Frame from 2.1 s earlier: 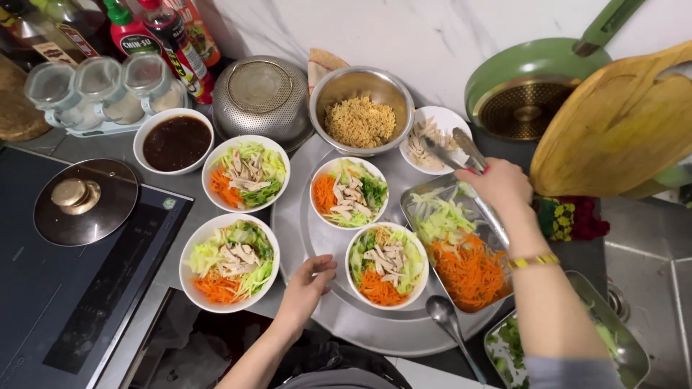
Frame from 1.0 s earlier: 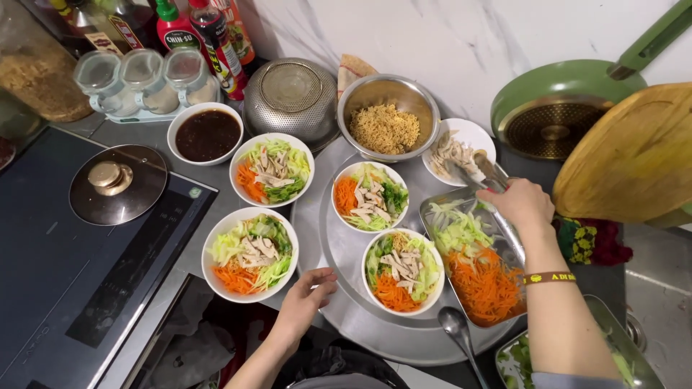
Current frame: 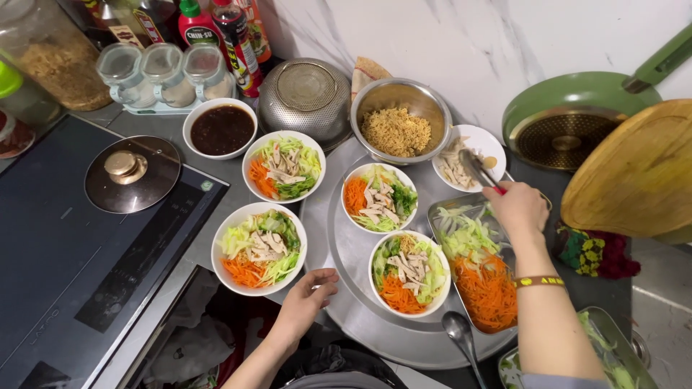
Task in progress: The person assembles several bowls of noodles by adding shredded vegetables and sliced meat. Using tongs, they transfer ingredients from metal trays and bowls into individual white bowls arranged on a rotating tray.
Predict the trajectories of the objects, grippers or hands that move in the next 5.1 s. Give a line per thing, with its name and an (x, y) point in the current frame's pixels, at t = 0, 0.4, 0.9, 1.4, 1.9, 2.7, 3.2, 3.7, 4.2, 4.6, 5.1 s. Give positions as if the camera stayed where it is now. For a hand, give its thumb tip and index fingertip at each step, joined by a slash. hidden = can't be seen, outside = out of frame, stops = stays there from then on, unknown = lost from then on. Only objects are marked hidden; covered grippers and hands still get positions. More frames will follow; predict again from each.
metal tongs with red handles: (483, 175) (497, 171) (507, 175) (356, 191) (306, 263) (296, 277) (507, 189) (492, 177) (483, 186) (497, 175) (482, 187)
portion of sliced chicken: hidden hidden (486, 147) (305, 151) (259, 251) (251, 254) (265, 249) stops
left hand: (332, 285)/(337, 274) (329, 287)/(335, 275) (324, 289)/(329, 276) (222, 273)/(224, 255) (202, 281)/(203, 266) (204, 268)/(215, 257) (246, 251)/(254, 244) (286, 257)/(294, 250) (298, 257)/(304, 250) (299, 262)/(306, 255) (308, 265)/(314, 260)
right hand: (486, 188)/(498, 189) (498, 184)/(514, 184) (504, 192)/(508, 192) (373, 220)/(383, 201) (321, 285)/(326, 267) (305, 297)/(321, 278) (500, 205)/(524, 208) (494, 188)/(507, 193) (480, 197)/(505, 195) (498, 189)/(511, 189) (478, 198)/(498, 193)

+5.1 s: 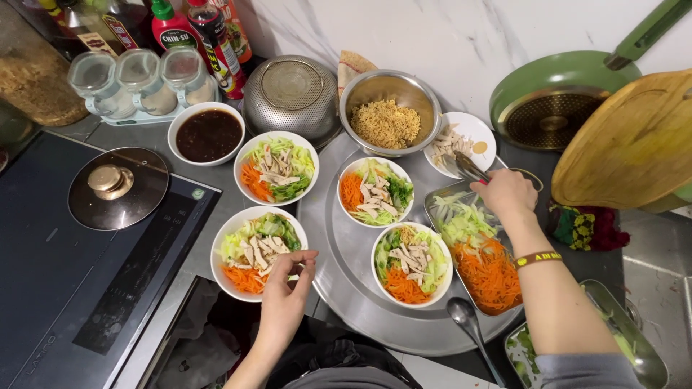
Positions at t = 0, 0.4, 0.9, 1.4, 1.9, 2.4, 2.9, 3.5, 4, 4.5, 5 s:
metal tongs with red handles: (474, 172) (486, 161) (534, 237) (466, 303) (476, 295) (481, 280) (445, 257) (474, 267) (468, 310) (460, 311) (367, 196)
portion of sliced chicken: hidden (465, 140) (483, 183) (419, 259) (416, 257) (416, 257) (416, 257) (416, 257) (416, 257) (416, 257) hidden
left hand: (310, 264)/(316, 258) (308, 265)/(312, 257) (323, 272)/(328, 265) (349, 273)/(355, 266) (349, 276)/(355, 269) (349, 278)/(355, 272) (348, 278)/(353, 272) (333, 280)/(338, 275) (346, 288)/(352, 283) (349, 289)/(354, 285) (325, 289)/(329, 282)
right hand: (471, 182)/(490, 176) (488, 177)/(502, 174) (537, 268)/(543, 255) (474, 332)/(486, 311) (484, 326)/(491, 307) (487, 302)/(496, 290) (458, 273)/(463, 253) (489, 285)/(492, 261) (484, 338)/(488, 310) (477, 334)/(474, 304) (376, 210)/(386, 195)

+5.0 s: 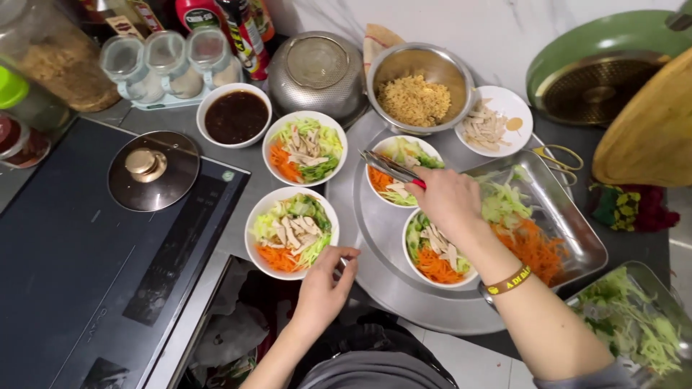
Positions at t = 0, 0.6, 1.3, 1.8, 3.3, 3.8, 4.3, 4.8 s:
metal tongs with red handles: (395, 171) (417, 174) (402, 237) (417, 108) (448, 78) (452, 94) (454, 95) (441, 180)
left hand: (354, 262)/(358, 256) (253, 270)/(255, 259) (316, 250)/(320, 243) (319, 250)/(325, 243) (283, 256)/(288, 248) (289, 256)/(296, 248) (292, 257)/(299, 249) (319, 255)/(326, 248)
right hand: (404, 185)/(414, 170) (420, 193)/(444, 171) (414, 261)/(388, 247) (423, 123)/(461, 124) (441, 100)/(465, 89) (459, 114)/(475, 93) (448, 124)/(484, 94) (435, 216)/(471, 180)

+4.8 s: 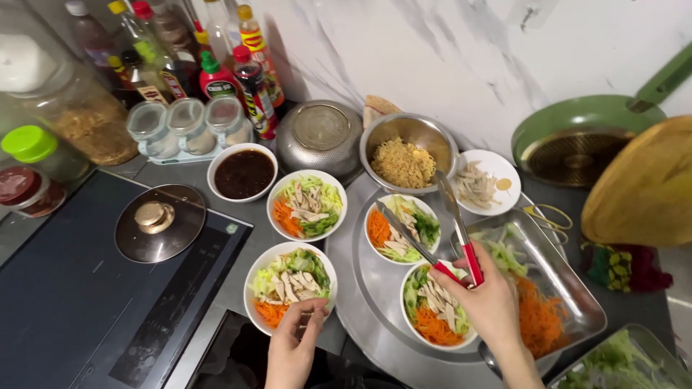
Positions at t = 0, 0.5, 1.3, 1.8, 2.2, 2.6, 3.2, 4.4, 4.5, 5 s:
metal tongs with red handles: (438, 238) (446, 255) (496, 230) (492, 239) (498, 239) (472, 246) (453, 251) (485, 187) (489, 188) (516, 185)
left hand: (319, 311)/(326, 304) (358, 313)/(366, 307) (296, 298)/(303, 291) (319, 313)/(293, 352) (285, 310)/(278, 354) (304, 313)/(291, 351) (296, 317)/(286, 355) (297, 310)/(311, 301) (287, 312)/(302, 301) (238, 307)/(252, 296)
right hand: (433, 273)/(467, 238) (439, 290)/(472, 255) (482, 262)/(507, 249) (479, 267)/(510, 256) (486, 266)/(495, 257) (490, 270)/(492, 245) (468, 270)/(474, 248) (495, 205)/(510, 202) (500, 203)/(509, 204) (519, 207)/(538, 199)

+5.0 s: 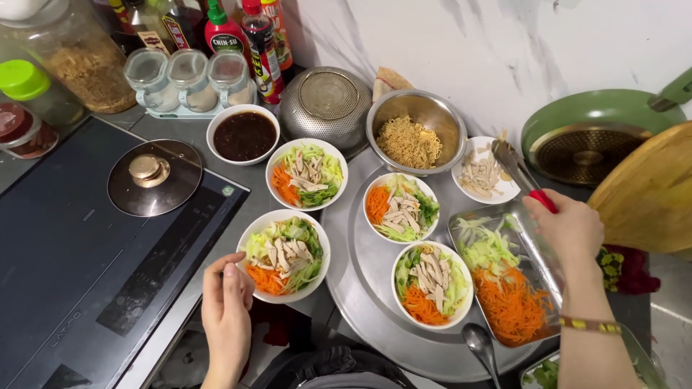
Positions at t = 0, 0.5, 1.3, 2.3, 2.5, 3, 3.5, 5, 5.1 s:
metal tongs with red handles: (523, 177) (449, 232) (451, 223) (454, 224) (445, 218) (453, 207) (436, 217) (500, 184) (503, 183)
portion of sliced chicken: (498, 145) (410, 202) (414, 193) (403, 208) stops
left hand: (230, 269)/(245, 260) (224, 262)/(241, 255) (222, 267)/(241, 261) (229, 264)/(243, 258) (231, 264)/(245, 259) (215, 273)/(229, 267) (213, 272)/(227, 266) (248, 262)/(261, 260) (245, 266)/(257, 262)
right hand: (524, 199)/(543, 194) (458, 256)/(469, 242) (467, 253)/(465, 243) (468, 249)/(476, 237) (452, 240)/(466, 231) (462, 225)/(475, 216) (443, 235)/(456, 227) (502, 201)/(515, 208) (507, 199)/(517, 206)

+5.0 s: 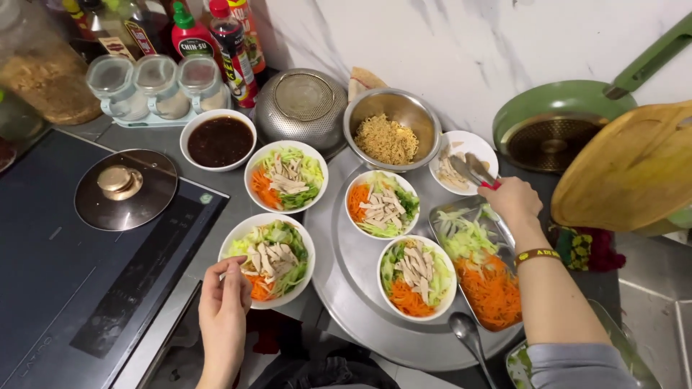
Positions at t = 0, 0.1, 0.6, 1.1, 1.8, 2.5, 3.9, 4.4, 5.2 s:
metal tongs with red handles: (476, 173) (479, 171) (491, 173) (488, 189) (500, 184) (466, 284) (468, 220) (431, 239) (433, 224)
left hand: (232, 265)/(246, 262) (229, 269)/(241, 265) (231, 270)/(244, 265) (248, 265)/(261, 260) (252, 264)/(263, 260) (291, 269)/(302, 268) (209, 281)/(214, 275) (221, 275)/(225, 268) (220, 271)/(224, 265)
right hand: (479, 189)/(492, 195) (483, 187)/(493, 193) (495, 188)/(507, 185) (490, 202)/(503, 206) (501, 202)/(511, 202) (493, 322)/(494, 307) (464, 240)/(463, 234) (437, 260)/(461, 246) (440, 250)/(458, 240)

